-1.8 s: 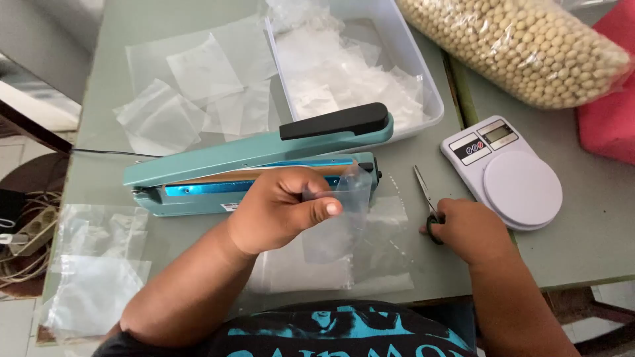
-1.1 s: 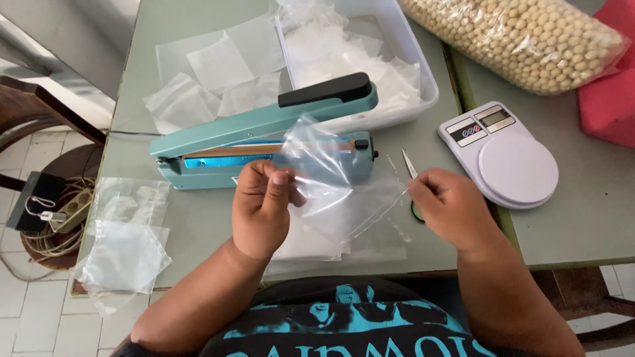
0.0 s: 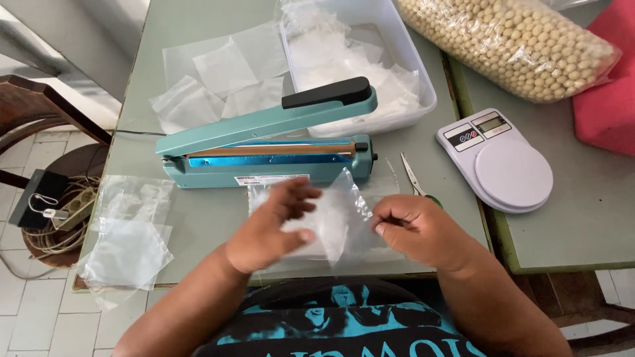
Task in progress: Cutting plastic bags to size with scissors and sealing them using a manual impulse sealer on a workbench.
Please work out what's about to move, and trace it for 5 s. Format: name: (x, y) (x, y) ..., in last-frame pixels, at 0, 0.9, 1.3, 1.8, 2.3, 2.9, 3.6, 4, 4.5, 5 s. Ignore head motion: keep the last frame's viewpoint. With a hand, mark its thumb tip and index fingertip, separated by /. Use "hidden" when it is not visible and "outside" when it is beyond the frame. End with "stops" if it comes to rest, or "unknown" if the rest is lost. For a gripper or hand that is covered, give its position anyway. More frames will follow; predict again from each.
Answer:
clear plastic bag: (337, 218) (329, 207) (311, 188) (306, 180) (307, 187) (309, 187) (313, 191) stops
left hand: (315, 241)/(306, 181) (302, 180)/(300, 170) (288, 172)/(300, 180) (285, 173)/(300, 179) (283, 179)/(302, 184) (283, 181)/(301, 186) (285, 182)/(309, 193) stops
right hand: (378, 229)/(371, 230) (353, 204)/(359, 166) (351, 171)/(346, 147) (329, 160)/(314, 154) (336, 164)/(343, 142) (330, 163)/(330, 146) (349, 193)/(332, 144) (369, 165)/(386, 117) (355, 134)/(362, 117) (344, 134)/(348, 121)

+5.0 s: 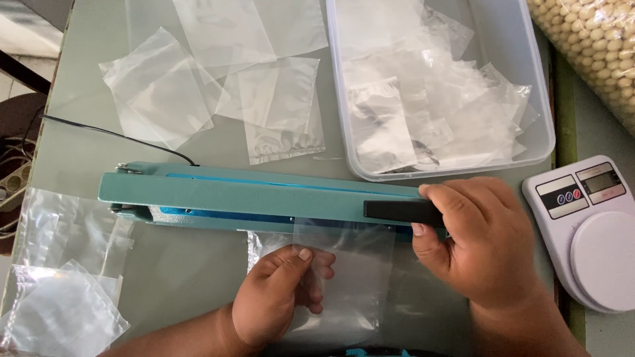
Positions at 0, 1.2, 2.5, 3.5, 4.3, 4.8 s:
teal impulse sealer: (294, 202) (288, 201) (289, 204) (283, 221) (289, 203) (289, 203)
clear plastic bag: (342, 263) (342, 259) (342, 260) (340, 259) (341, 250) (345, 250)
left hand: (305, 250)/(332, 261) (305, 248)/(328, 253) (309, 251)/(333, 253) (309, 249)/(334, 256) (309, 249)/(335, 251) (316, 260)/(342, 253)
right hand: (421, 220)/(427, 192) (408, 224)/(427, 196) (406, 222)/(426, 195) (416, 228)/(442, 185) (380, 257)/(377, 261) (390, 259)/(387, 272)

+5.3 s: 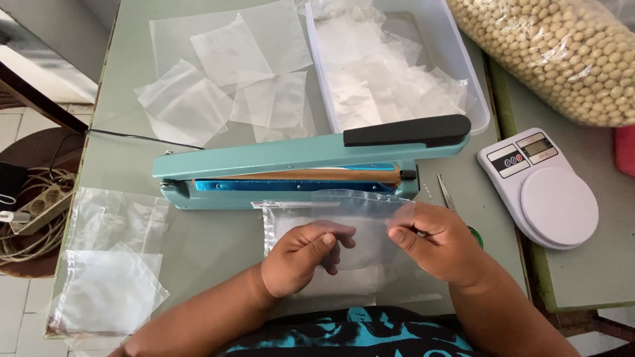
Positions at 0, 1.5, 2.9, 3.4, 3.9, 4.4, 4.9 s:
clear plastic bag: (357, 228) (409, 296) (428, 354) (447, 286) (393, 305) (383, 291) (378, 284)
left hand: (331, 237)/(352, 232) (363, 269)/(358, 266) (391, 342)/(413, 305) outside/(434, 320) (369, 293)/(385, 277) (389, 321)/(397, 287) (363, 293)/(376, 271)
right hand: (394, 232)/(390, 237) (447, 283)/(445, 290) (466, 338)/(492, 288) (483, 306)/(476, 311) (417, 307)/(409, 301) (422, 296)/(413, 295) (414, 301)/(409, 288)

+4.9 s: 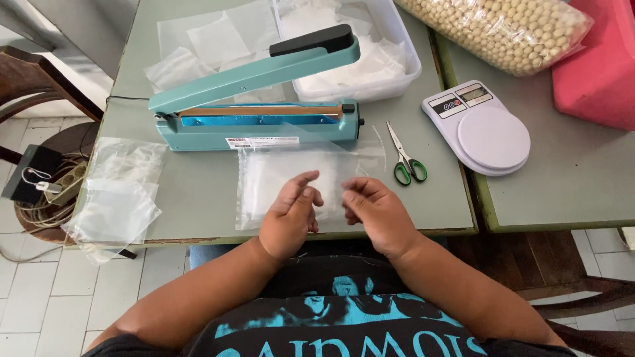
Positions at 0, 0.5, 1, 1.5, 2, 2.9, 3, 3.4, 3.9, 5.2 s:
clear plastic bag: (317, 183) (302, 179) (273, 186) (260, 185) (246, 182) (312, 165) (330, 190) (338, 198) (344, 202) (114, 201)
pile of clear plastic bags: (115, 196) (115, 196) (115, 196) (115, 196) (115, 196) (115, 196) (115, 196) (115, 196) (115, 196) (119, 182)
left hand: (305, 190)/(317, 175) (324, 203)/(323, 196) (309, 195)/(311, 187) (308, 199)/(297, 182) (304, 194)/(288, 176) (326, 209)/(328, 203) (330, 219)/(334, 215) (325, 208)/(333, 205) (307, 205)/(312, 190) (114, 219)/(107, 216)
right hand: (345, 193)/(345, 189) (334, 207)/(334, 218) (341, 204)/(337, 206) (387, 177)/(388, 172) (408, 176)/(413, 164) (389, 179)/(384, 164) (397, 185)/(377, 173) (369, 201)/(368, 212) (381, 190)/(378, 188) (403, 176)/(404, 169)

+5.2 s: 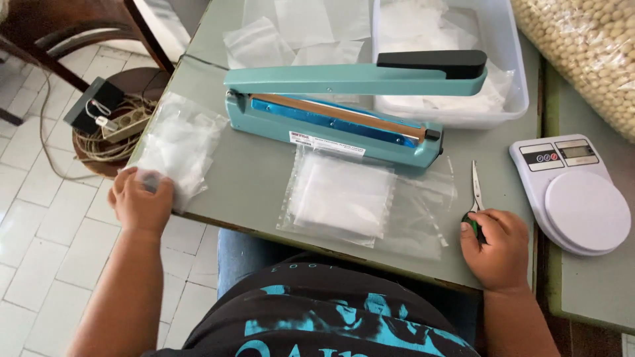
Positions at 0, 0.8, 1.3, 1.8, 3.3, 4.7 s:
clear plastic bag: (169, 169) (199, 144) stops
clear plastic bag: (258, 46) (258, 46) (258, 46) (267, 24) (339, 1) (413, 222)
pile of clear plastic bags: (177, 149) (201, 129) (213, 128) stops
left hand: (163, 183)/(156, 176) (184, 131)/(167, 113) (220, 40)/(209, 35) (252, 25)/(242, 23) (322, 4)/(327, 15) (392, 170)/(393, 178)
right hand: (468, 223)/(471, 216) (472, 221)/(475, 214) (477, 220)/(482, 212) (477, 209)/(481, 205) (474, 214)/(477, 209) (483, 206)/(471, 209)

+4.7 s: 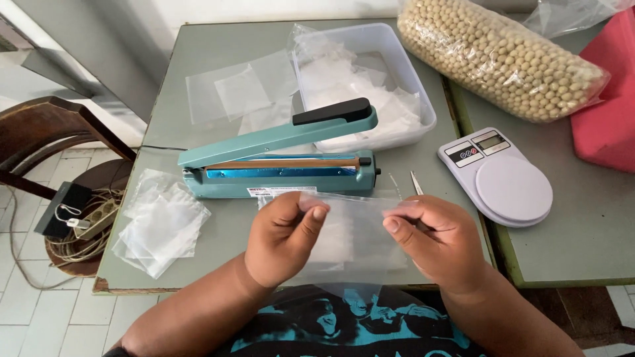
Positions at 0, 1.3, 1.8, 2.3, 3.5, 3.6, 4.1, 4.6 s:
clear plastic bag: (349, 243) (301, 195) (283, 175) (286, 163) (285, 160) stops
left hand: (319, 206)/(323, 212) (279, 195)/(272, 184) (267, 184)/(254, 176) (278, 203)/(281, 192) (276, 204)/(278, 184) (277, 206)/(278, 185) (277, 207)/(278, 186) (275, 210)/(279, 189)
right hand: (390, 216)/(384, 221) (317, 188)/(303, 165) (282, 140)/(302, 153) (303, 145)/(305, 151) (293, 165)/(294, 152) (294, 168)/(295, 152) (302, 159)/(289, 146) (304, 138)/(302, 143)

